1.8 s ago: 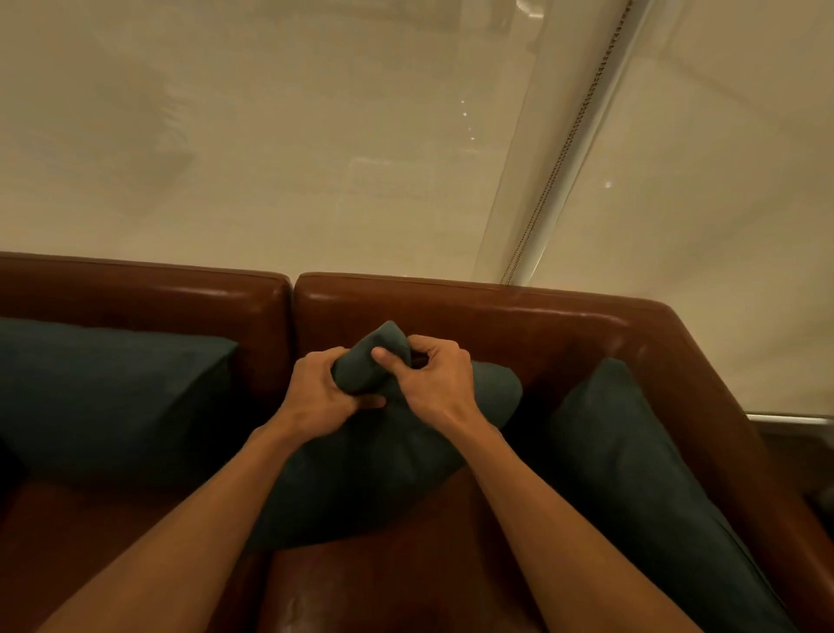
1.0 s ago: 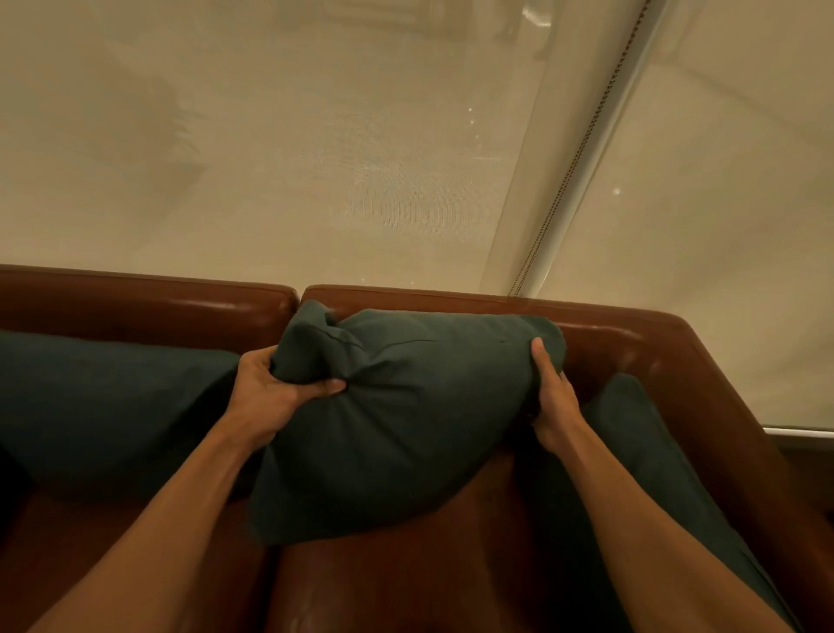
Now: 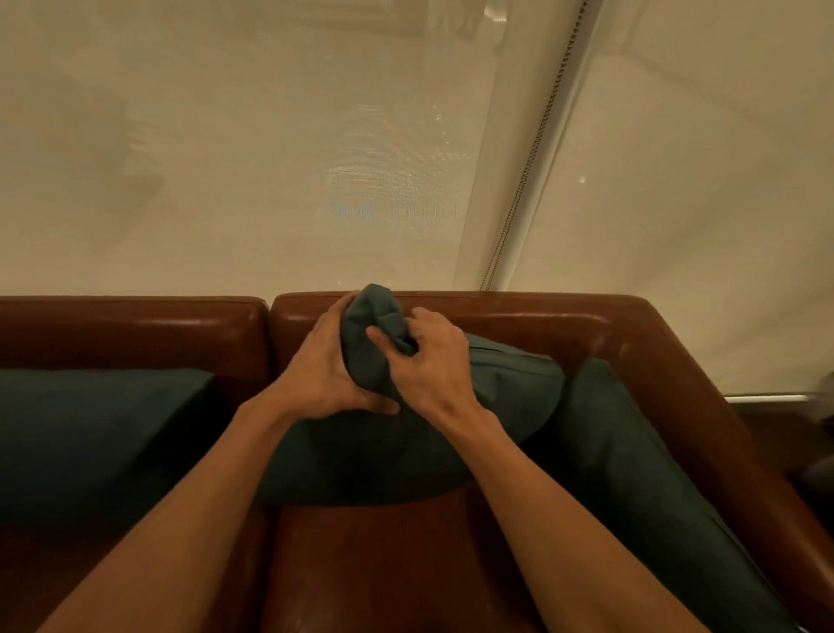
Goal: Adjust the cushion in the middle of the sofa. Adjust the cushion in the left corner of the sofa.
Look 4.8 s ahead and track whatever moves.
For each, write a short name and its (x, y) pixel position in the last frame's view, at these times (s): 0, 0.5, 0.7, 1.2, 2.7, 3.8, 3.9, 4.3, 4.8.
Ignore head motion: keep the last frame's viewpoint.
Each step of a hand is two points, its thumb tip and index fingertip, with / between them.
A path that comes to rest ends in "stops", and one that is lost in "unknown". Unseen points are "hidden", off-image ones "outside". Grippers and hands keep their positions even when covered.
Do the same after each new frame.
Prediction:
teal rectangular cushion: (391, 431) (370, 469) (359, 442) (405, 410) (422, 417) stops
teal rectangular cushion: (91, 446) (91, 446) (91, 446) (91, 446) (91, 446) (91, 446) (91, 446) (76, 447) (43, 447)
left hand: (398, 409)/(365, 295) (383, 419)/(369, 395) (370, 412)/(354, 378) (350, 371)/(330, 343) (260, 518)/(247, 495) (53, 448)/(70, 390) (81, 445)/(99, 377) (106, 451)/(128, 373) (45, 432)/(98, 342)
right hand: (372, 327)/(393, 348) (390, 385)/(404, 382) (478, 379)/(485, 370) (522, 360)/(510, 380) (444, 442)/(429, 464) (148, 420)/(171, 419) (161, 411)/(187, 413) (166, 404)/(168, 409) (68, 376)/(67, 387)

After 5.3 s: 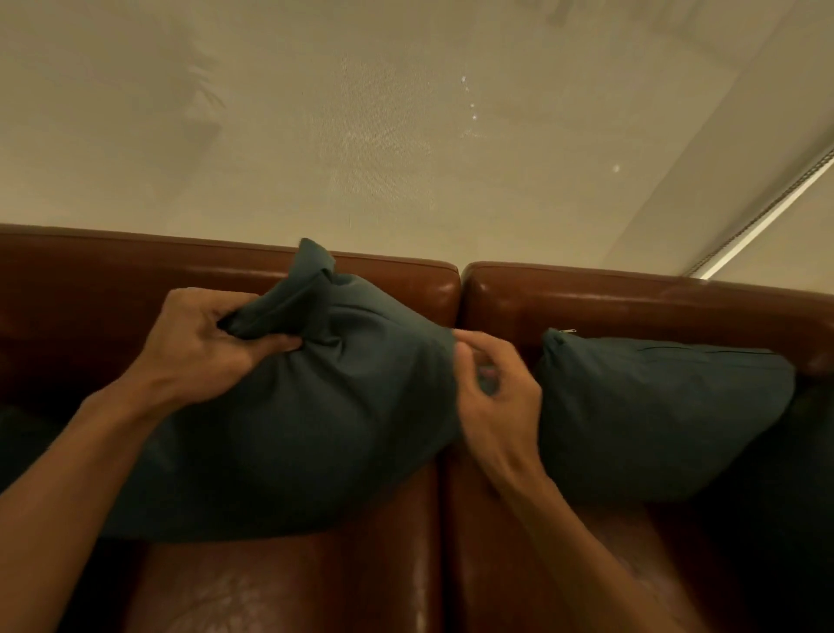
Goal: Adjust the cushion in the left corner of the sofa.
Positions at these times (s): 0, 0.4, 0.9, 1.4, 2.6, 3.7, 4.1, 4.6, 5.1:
teal rectangular cushion: (300, 418) (335, 394) (379, 385) (311, 485) (316, 400) (373, 415) (385, 414) stops
left hand: (300, 344)/(304, 314) (257, 336)/(257, 297) (229, 404)/(154, 312) (377, 422)/(334, 261) (191, 307)/(170, 273) (255, 407)/(255, 385) (216, 440)/(202, 414) outside/(38, 618) outside
right hand: (456, 349)/(455, 329) (515, 344)/(475, 361) (471, 302)/(458, 342) (355, 275)/(380, 335) (527, 314)/(513, 348) (492, 380)/(532, 379) (456, 427)/(450, 413) (310, 544)/(293, 535) outside

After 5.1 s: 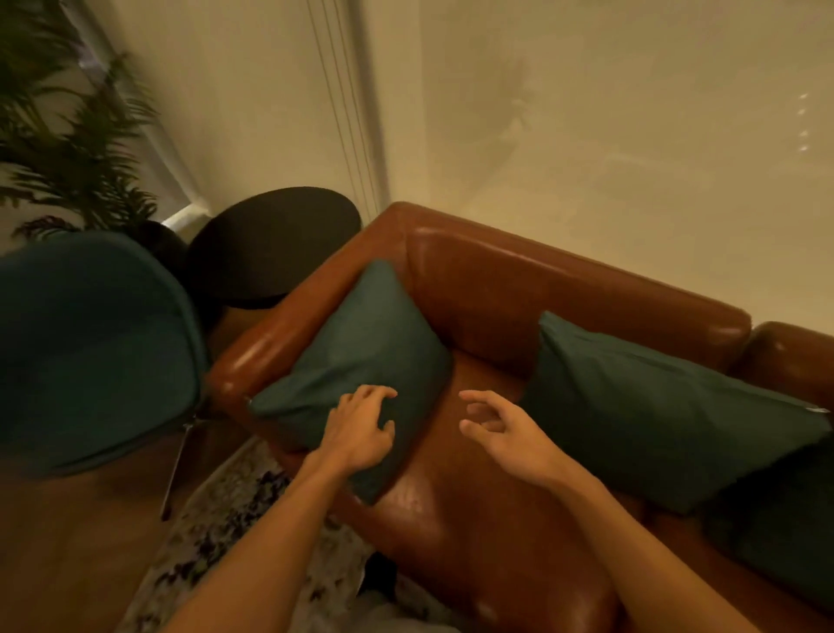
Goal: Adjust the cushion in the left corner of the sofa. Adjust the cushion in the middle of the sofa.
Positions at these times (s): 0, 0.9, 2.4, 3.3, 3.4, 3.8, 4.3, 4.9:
teal rectangular cushion: (652, 418) (652, 418) (652, 418) (652, 418) (652, 418) (652, 418) (623, 411) (639, 414)
large teal square cushion: (362, 372) (380, 379) (365, 380) (360, 361) stops
left hand: (393, 422)/(394, 392) (316, 393)/(292, 382) (289, 409)/(277, 401) (323, 364)/(327, 351) (350, 363)/(355, 349) (477, 377)/(478, 352) (573, 343)/(535, 319) (590, 352)/(562, 341)
right hand: (459, 421)/(456, 392) (366, 397)/(362, 392) (328, 382)/(372, 386) (395, 402)/(392, 397) (420, 406)/(420, 401) (575, 422)/(561, 419) (747, 418)/(772, 445) (742, 400)/(754, 427)

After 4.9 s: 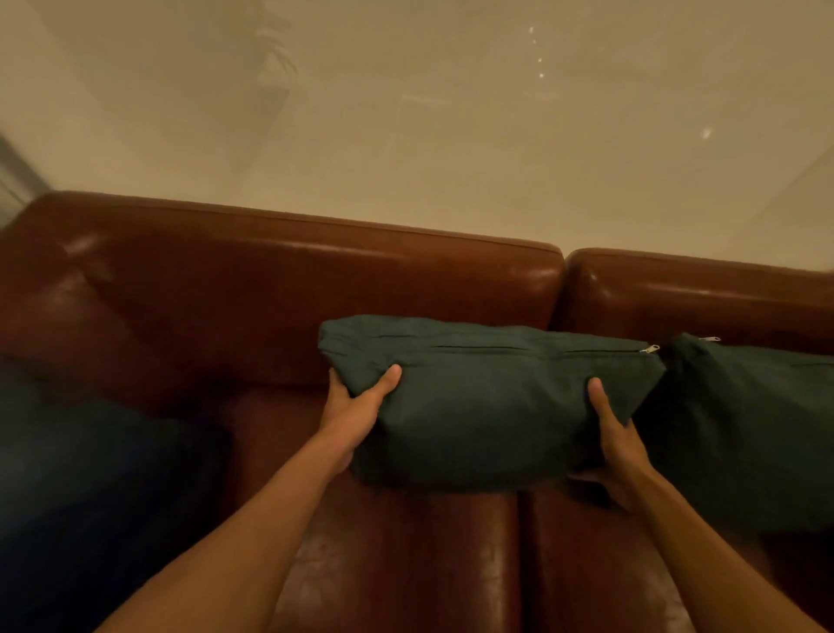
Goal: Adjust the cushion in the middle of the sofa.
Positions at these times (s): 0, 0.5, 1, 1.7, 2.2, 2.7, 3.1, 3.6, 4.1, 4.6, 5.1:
teal rectangular cushion: (743, 433) (743, 433) (743, 433) (743, 433) (743, 433) (743, 433) (743, 433) (748, 442) (710, 428) (709, 426) (662, 420)
teal rectangular cushion: (485, 405) (436, 404) (383, 393) (373, 397) (362, 397) stops
left hand: (402, 369)/(365, 357) (320, 339)/(322, 355) (259, 327)/(270, 345) (254, 335)/(258, 357) (259, 349)/(255, 337) (634, 496)/(640, 423) outside/(788, 459) (814, 417)/(694, 374) (748, 374)/(700, 368) (710, 376)/(689, 372) (657, 371)/(628, 371)
right hand: (588, 380)/(598, 387) (525, 378)/(540, 382) (465, 361)/(491, 367) (468, 374)/(506, 384) (536, 484)/(533, 480) (783, 567)/(781, 539) outside outside outside outside outside

